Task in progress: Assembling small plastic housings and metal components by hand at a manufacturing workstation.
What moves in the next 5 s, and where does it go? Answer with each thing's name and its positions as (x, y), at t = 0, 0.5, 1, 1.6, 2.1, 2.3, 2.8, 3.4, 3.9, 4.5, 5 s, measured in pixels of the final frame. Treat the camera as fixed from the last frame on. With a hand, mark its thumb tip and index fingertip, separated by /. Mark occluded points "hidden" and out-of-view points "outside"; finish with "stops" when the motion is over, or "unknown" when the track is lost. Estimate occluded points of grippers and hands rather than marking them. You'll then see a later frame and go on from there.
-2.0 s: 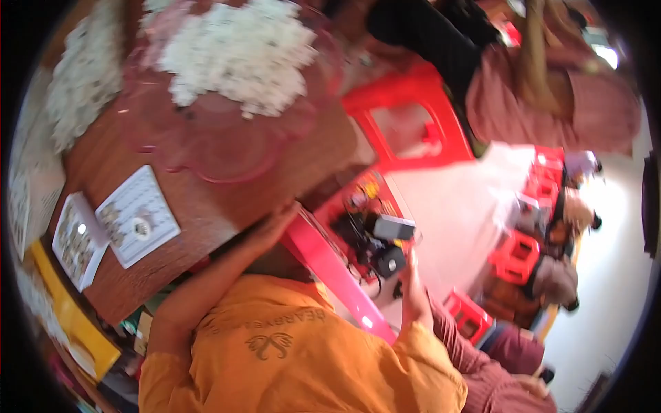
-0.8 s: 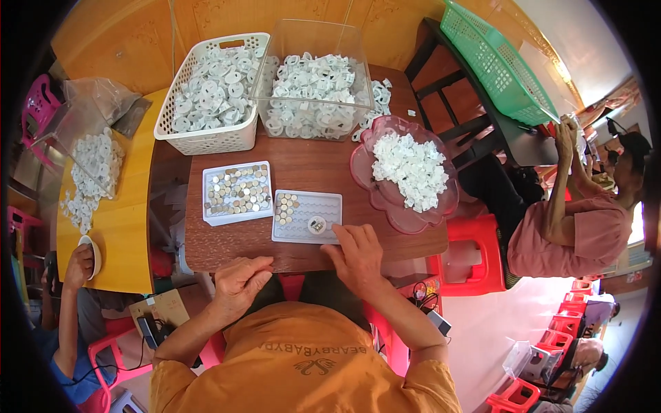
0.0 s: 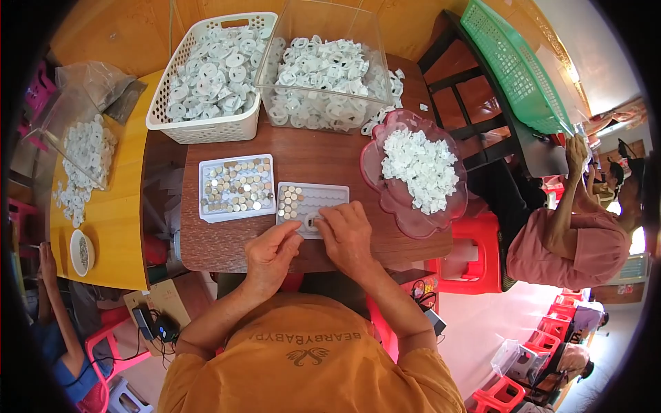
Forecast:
round white plastic housing: (312, 222) (313, 236) (292, 270) (274, 259) (307, 255) (316, 254) (319, 252) (325, 251) (330, 238) (317, 243) (321, 244)
small white plastic cover: hidden hidden hidden hidden hidden hidden hidden hidden (381, 200) (327, 238) (328, 240)
left hand: (299, 239)/(298, 226) (305, 231)/(314, 219) (280, 265)/(295, 254) (259, 253)/(275, 245) (292, 247)/(307, 242) (301, 246)/(317, 241) (306, 242)/(322, 238) (312, 240)/(326, 239) (315, 226)/(333, 225) (314, 247)/(323, 229) (320, 255)/(327, 232)
right hand: (322, 221)/(325, 214) (317, 234)/(320, 231) (298, 268)/(301, 263) (329, 235)/(332, 226) (424, 188)/(425, 179) (414, 174)/(419, 168) (422, 176)/(423, 169) (409, 176)/(409, 168) (388, 198)/(386, 192) (332, 236)/(327, 230) (331, 233)/(327, 228)

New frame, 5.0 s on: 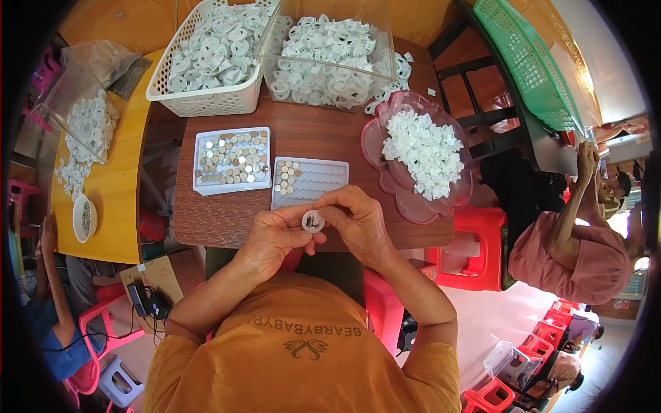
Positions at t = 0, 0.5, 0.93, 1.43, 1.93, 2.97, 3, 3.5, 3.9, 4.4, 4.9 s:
round white plastic housing: (313, 221) (312, 223) (309, 218) (313, 222) (309, 225) hidden hidden hidden (355, 204) (403, 163) (391, 57)
left hand: (312, 232)/(321, 209) (311, 235)/(320, 212) (310, 224)/(317, 206) (303, 218)/(319, 210) (298, 221)/(316, 215) (297, 225)/(301, 221) (296, 225)/(300, 223) (291, 229)/(297, 216) (193, 274)/(195, 266) (248, 272)/(251, 266) (246, 269)/(248, 263)
right hand: (325, 210)/(322, 205) (325, 210)/(322, 206) (321, 218)/(324, 215) (328, 218)/(330, 211) (319, 225)/(321, 219) (305, 230)/(311, 222) (304, 230)/(310, 223) (307, 229)/(312, 226) (360, 209)/(365, 207) (411, 163)/(418, 155) (399, 55)/(404, 52)

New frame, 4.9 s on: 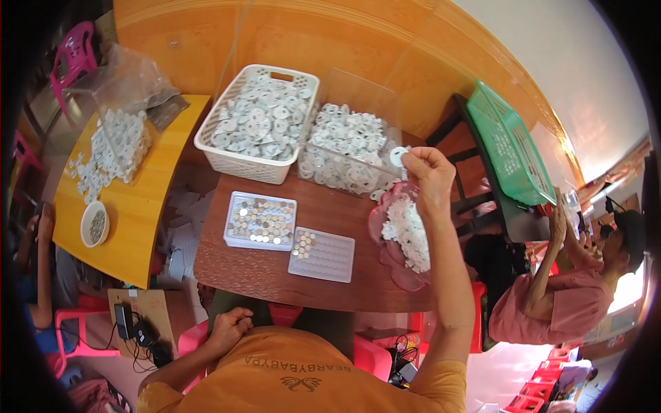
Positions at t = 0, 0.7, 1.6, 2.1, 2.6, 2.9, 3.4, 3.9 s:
left hand: (249, 319)/(250, 314) (218, 309)/(219, 304) (203, 333)/(204, 331) (86, 294)/(78, 289) (96, 286)/(84, 279) (118, 301)/(111, 296) (169, 319)/(164, 311) (197, 331)/(193, 326)
right hand: (404, 156)/(408, 153) (311, 114)/(311, 108) (331, 281)/(326, 277) (346, 287)/(344, 283) (350, 287)/(349, 283) (346, 286)/(344, 282) (337, 292)/(337, 288) (334, 312)/(331, 310)

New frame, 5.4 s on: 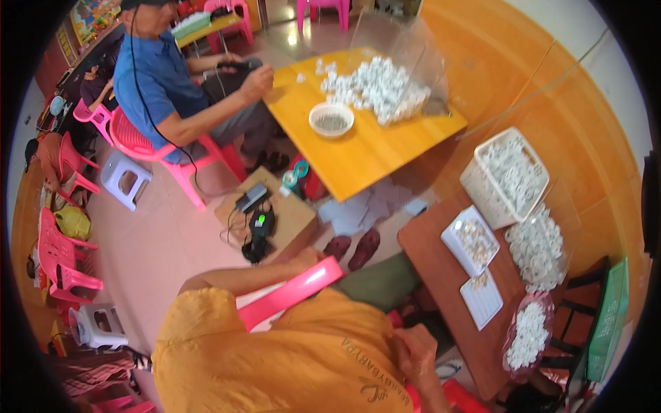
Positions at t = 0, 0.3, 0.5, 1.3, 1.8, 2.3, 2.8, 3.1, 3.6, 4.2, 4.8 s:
round white plastic housing: hidden hidden hidden hidden hidden hidden hidden hidden hidden (523, 274) (477, 293)
silver button cell battery: hidden hidden hidden hidden hidden hidden hidden hidden hidden (513, 302) (492, 296)
left hand: (332, 272)/(326, 269) (331, 260)/(330, 263) (331, 266)/(329, 268) (339, 241)/(344, 237) (453, 290)/(464, 283) (452, 286)/(460, 280) (465, 297)/(471, 293) (532, 258)/(540, 254) (537, 256)/(538, 253) (524, 274)/(529, 269) (476, 289)/(481, 286)
right hand: (397, 338)/(397, 334) (390, 345)/(386, 338) (385, 347)/(381, 338) (418, 338)/(422, 330) (482, 304)/(487, 298) (471, 301)/(474, 295) (478, 298)/(484, 294) (470, 310)/(474, 305) (466, 305)/(473, 297) (512, 306)/(514, 303) (491, 299)/(496, 298)

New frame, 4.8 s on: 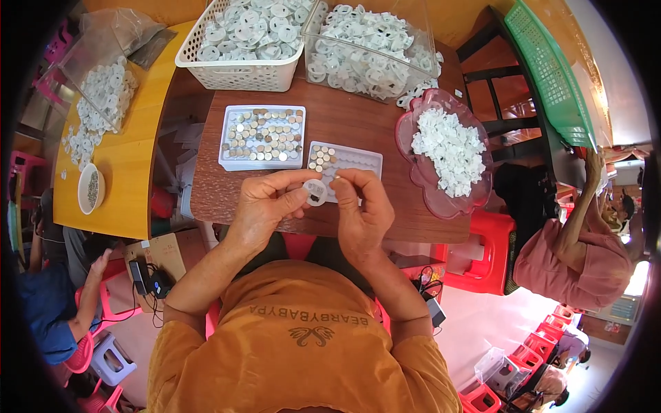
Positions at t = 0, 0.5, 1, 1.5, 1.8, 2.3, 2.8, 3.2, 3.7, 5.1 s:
round white plastic housing: (315, 192) (316, 182) (305, 185) (295, 191) (297, 195) (299, 199) (301, 203) (298, 203) (295, 203) (306, 199)
silver button cell battery: (337, 179) (327, 183) (319, 187) (311, 191) hidden hidden hidden hidden hidden hidden
left hand: (306, 192)/(314, 177) (307, 177)/(312, 172) (289, 178)/(304, 173) (285, 196)/(296, 181) (289, 199)/(298, 181) (288, 198)/(303, 188) (294, 207)/(305, 194) (287, 201)/(303, 191) (284, 205)/(297, 189) (296, 201)/(310, 185)
right hand: (339, 183)/(345, 176) (333, 178)/(335, 175) (324, 182)/(320, 178) (314, 195)/(316, 182) (314, 199)/(312, 188) (314, 202)/(307, 193) (302, 220)/(302, 210) (313, 207)/(306, 194) (304, 199)/(307, 194) (334, 180)/(338, 171)

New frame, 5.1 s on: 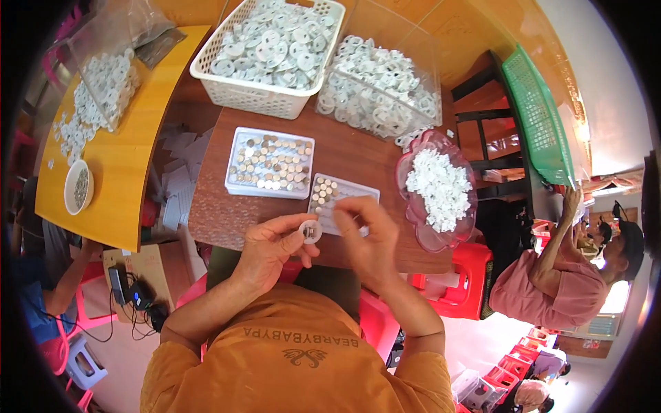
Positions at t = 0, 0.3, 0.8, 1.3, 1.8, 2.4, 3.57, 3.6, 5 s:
round white plastic housing: (310, 231) (314, 233) (315, 240) (310, 237) (307, 241) (304, 239) (313, 246) stops
left hand: (302, 233)/(313, 218) (307, 236)/(317, 222) (309, 241)/(319, 231) (303, 237)/(313, 227) (299, 240)/(310, 230) (296, 237)/(308, 229) (307, 244)/(314, 236) (307, 244)/(314, 236) (309, 249)/(316, 239)
right hand: (339, 216)/(342, 208) (436, 87)/(434, 82) (375, 80)/(375, 72) (407, 67)/(400, 70) (402, 88)/(404, 86) (338, 193)/(341, 191) (325, 250)/(324, 244) stops

